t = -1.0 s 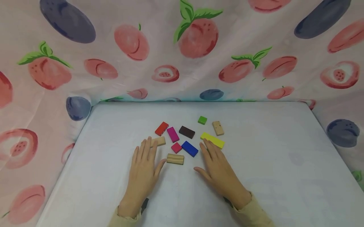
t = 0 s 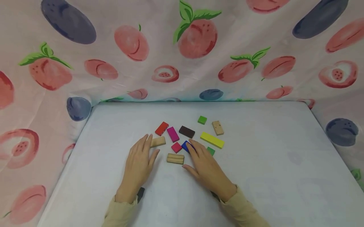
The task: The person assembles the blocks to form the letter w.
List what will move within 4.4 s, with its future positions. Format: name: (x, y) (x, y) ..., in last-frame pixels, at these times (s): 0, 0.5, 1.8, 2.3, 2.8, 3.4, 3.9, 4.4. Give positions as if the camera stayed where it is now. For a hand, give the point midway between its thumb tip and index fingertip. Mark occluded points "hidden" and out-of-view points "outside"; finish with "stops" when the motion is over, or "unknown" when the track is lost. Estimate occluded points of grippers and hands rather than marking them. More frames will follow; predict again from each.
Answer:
left hand: (157, 143) (155, 141) (155, 135) (155, 131) (156, 128) (159, 125) (161, 128) (162, 128)
right hand: (186, 155) (180, 155) (168, 151) (162, 149) (158, 146) (158, 144) stops

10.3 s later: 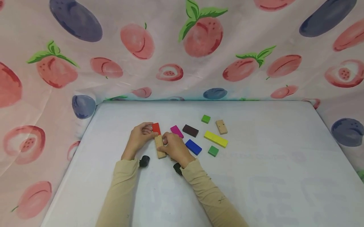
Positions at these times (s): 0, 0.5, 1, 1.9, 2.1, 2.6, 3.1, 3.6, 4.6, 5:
left hand: (157, 129) (157, 128) (157, 128) (157, 132) (158, 134) (163, 140) (163, 145) (163, 147) stops
right hand: (161, 144) (162, 144) (161, 145) (166, 142) (169, 142) (176, 142) (179, 145) (183, 146) stops

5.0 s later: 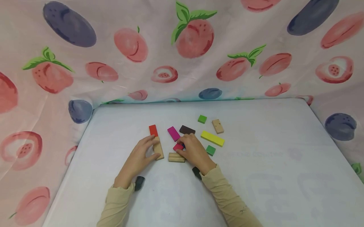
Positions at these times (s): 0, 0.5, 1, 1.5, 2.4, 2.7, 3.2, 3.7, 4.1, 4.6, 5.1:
small pink square block: (178, 148) (177, 148) (175, 148) (173, 152) (171, 158) (169, 159) (167, 162) stops
striped wooden block: (177, 158) (177, 158) (177, 158) (176, 160) (175, 167) stops
right hand: (178, 148) (177, 148) (175, 149) (173, 152) (171, 158) (170, 160) (167, 163) (165, 163) (165, 163) (165, 163) (167, 160)

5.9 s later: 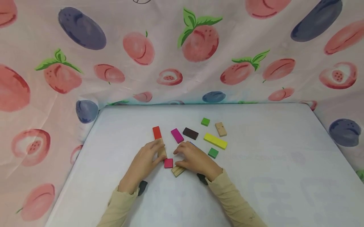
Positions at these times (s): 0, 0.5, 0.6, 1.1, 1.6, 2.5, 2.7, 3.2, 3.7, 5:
striped wooden block: (179, 170) (179, 170) (179, 170) (180, 167) (180, 168) (180, 167) (181, 166) (181, 165) (181, 165) (179, 156)
left hand: (166, 152) (170, 163) (170, 164) stops
right hand: (177, 160) (179, 164) (179, 165) (178, 167) (179, 169) (180, 166) (181, 164) (180, 164) (181, 167) (180, 157)

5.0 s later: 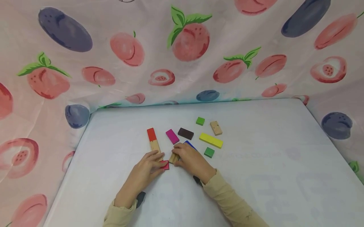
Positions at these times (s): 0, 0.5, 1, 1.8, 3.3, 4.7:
left hand: (167, 167) (167, 167) (167, 167) (167, 168) (170, 162) (174, 160)
right hand: (175, 159) (173, 155) (172, 156) (171, 156) (174, 146) (172, 136)

